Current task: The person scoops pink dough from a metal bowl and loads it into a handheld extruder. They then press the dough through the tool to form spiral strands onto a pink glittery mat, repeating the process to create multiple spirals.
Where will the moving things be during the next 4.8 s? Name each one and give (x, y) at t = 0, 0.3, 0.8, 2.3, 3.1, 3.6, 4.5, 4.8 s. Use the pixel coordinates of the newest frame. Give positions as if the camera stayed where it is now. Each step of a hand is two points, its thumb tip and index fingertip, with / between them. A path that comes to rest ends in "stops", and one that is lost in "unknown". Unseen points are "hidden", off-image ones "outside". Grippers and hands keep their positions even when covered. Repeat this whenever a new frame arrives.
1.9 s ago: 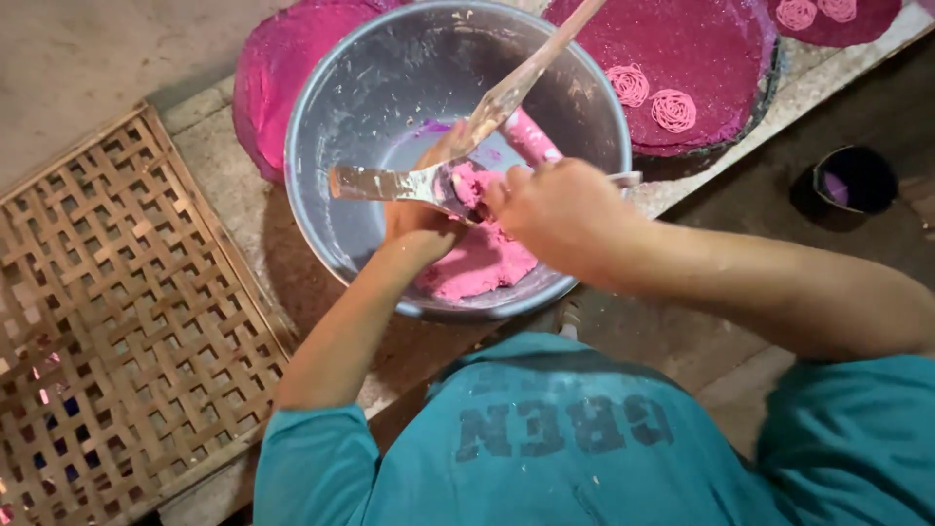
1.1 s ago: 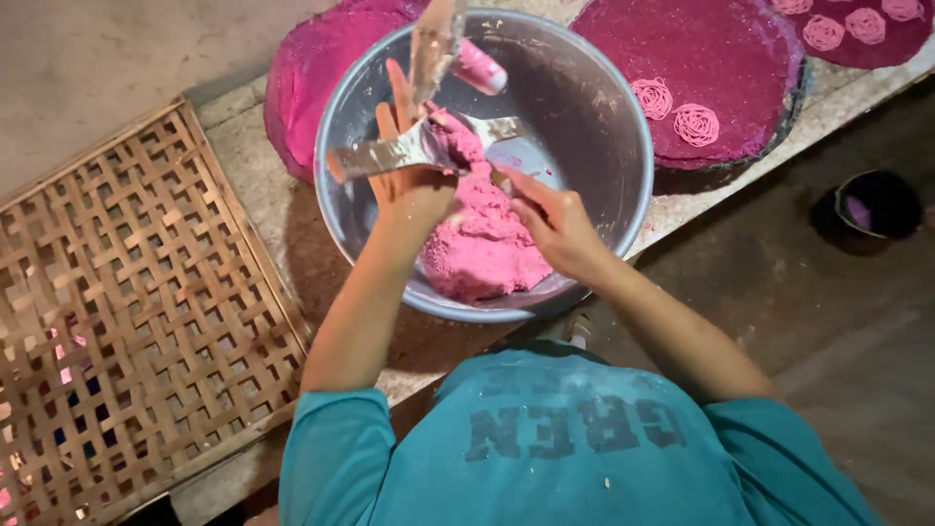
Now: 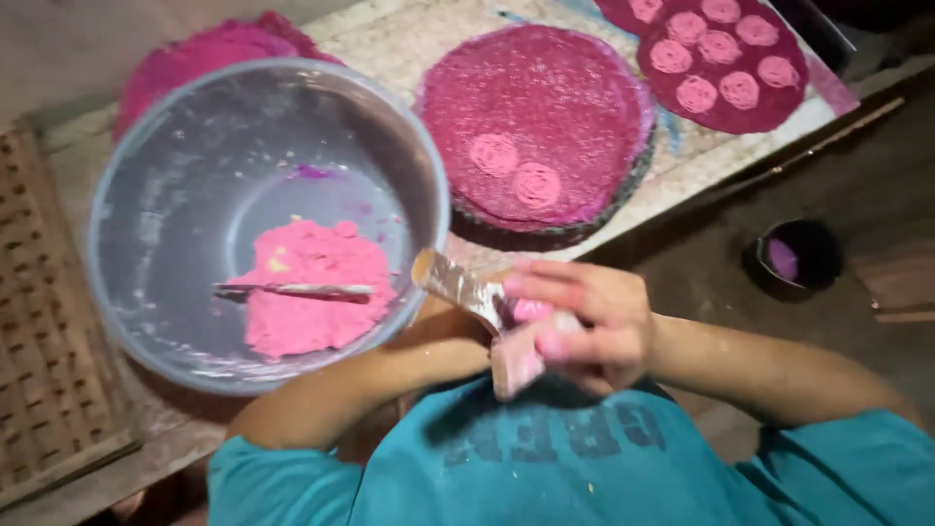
wooden dough press: (504, 314) (559, 262) (665, 203) (625, 118) (618, 110) (510, 136) (501, 113) (487, 124)
round pink glittery mat: (535, 126) (535, 126) (502, 123) (497, 110) (492, 92) (444, 41) stops
left hand: (512, 327)/(523, 303) (562, 305)/(567, 266) (438, 142)/(425, 110) (481, 161)/(501, 131) (485, 131)/(493, 112) (398, 76)/(427, 67) (384, 72)/(407, 69) (369, 78)/(393, 77)
right hand: (545, 344)/(546, 311) (643, 324)/(606, 233) (654, 287)/(633, 242) (619, 187)/(610, 160) (624, 175)/(601, 155) (566, 141)/(562, 197) (549, 120)/(572, 167) (538, 131)/(560, 177)

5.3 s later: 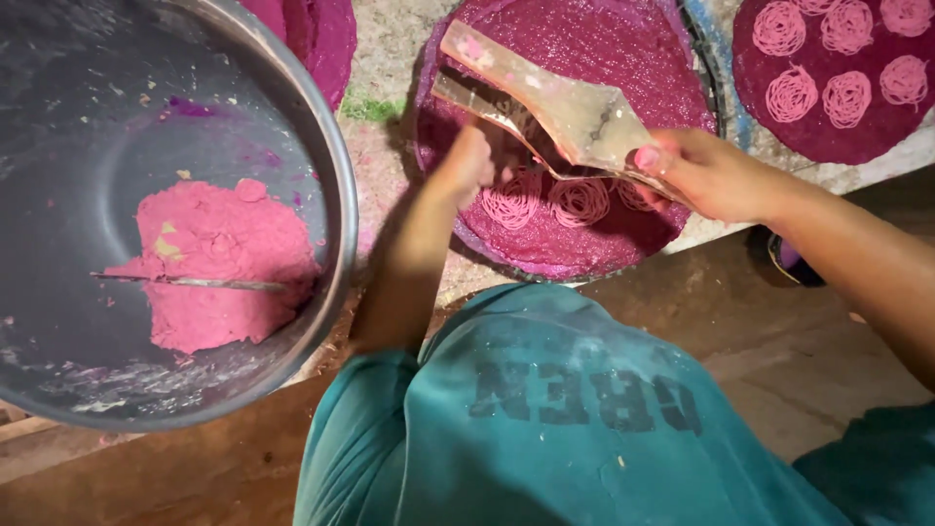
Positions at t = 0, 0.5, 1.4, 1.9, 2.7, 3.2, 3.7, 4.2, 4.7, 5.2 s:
wooden dough press: (577, 129) (597, 100) (511, 95) (518, 85) (534, 70) (537, 77) (530, 59) (545, 39) (544, 52) (603, 13)
small pink dough spiral: hidden hidden hidden hidden hidden hidden (503, 107) (503, 107) (503, 107) (521, 97)
left hand: (477, 102)/(506, 104) (476, 178)/(486, 139) (357, 16)/(399, 32) outside/(405, 12) (466, 88)/(484, 84) (438, 2)/(449, 1) outside/(440, 3) outside outside (521, 59)/(519, 38)
right hand: (639, 154)/(644, 192) (660, 138)/(640, 177) (576, 110)/(587, 143) (587, 97)/(596, 134) (595, 88)/(597, 106) (611, 77)/(605, 129) (584, 66)/(598, 99) (590, 40)/(598, 65) (605, 68)/(608, 106) (654, 49)/(637, 87)

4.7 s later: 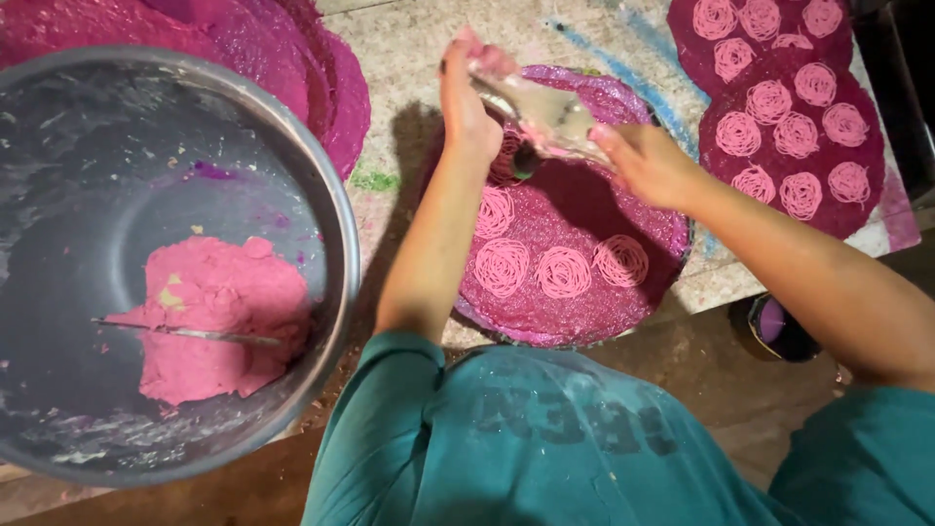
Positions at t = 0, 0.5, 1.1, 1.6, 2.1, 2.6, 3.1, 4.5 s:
wooden dough press: (546, 117) (598, 85) (715, 170) (781, 207) (783, 205) (484, 485) (430, 484) (28, 387)
small pink dough spiral: (508, 158) (526, 154) (524, 153) (546, 122) hidden hidden hidden hidden
left hand: (461, 39)/(477, 54) (527, 121)/(525, 103) (524, 159)/(526, 144) (537, 120)/(544, 102) (269, 312)/(237, 283) (550, 500)/(563, 481) (320, 406)/(328, 390) (112, 415)/(121, 391)
right hand: (599, 130)/(604, 162) (642, 115)/(630, 146) (735, 220)/(687, 227) (783, 265)/(733, 254) (783, 277)/(720, 263) (561, 514)/(571, 433) outside (530, 126)/(535, 120)

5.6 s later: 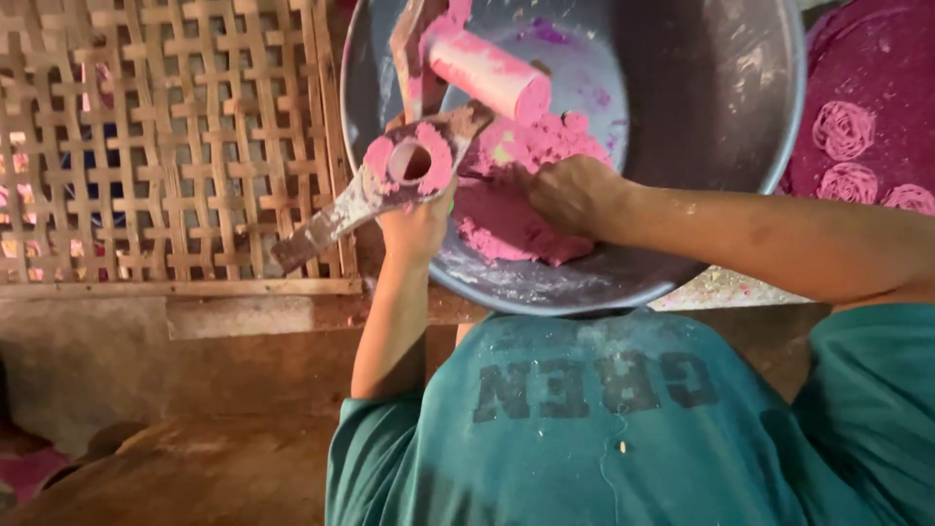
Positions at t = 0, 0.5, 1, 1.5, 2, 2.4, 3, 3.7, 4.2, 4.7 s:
wooden dough press: (413, 146) (410, 123) (544, 172) (533, 126) (543, 127) (491, 80) (517, 53) (696, 146) (906, 244) outside
metal knife: (497, 178) (563, 247) (676, 167) (669, 148) (640, 144) (643, 114) (599, 116) (547, 173) (521, 201) (521, 201)
left hand: (452, 166)/(446, 151) (448, 144)/(440, 129) (541, 200)/(555, 124) (537, 160)/(550, 89) (560, 171)/(574, 66) (507, 113)/(514, 50) (526, 68)/(521, 16) (613, 222)/(643, 212) (854, 270)/(898, 245) outside
right hand: (548, 206)/(521, 160) (623, 267)/(592, 255) (724, 174)/(701, 156) (746, 184)/(725, 158) (695, 190)/(687, 156) (709, 155)/(712, 124) (608, 136)/(604, 88) (934, 71)/outside outside outside

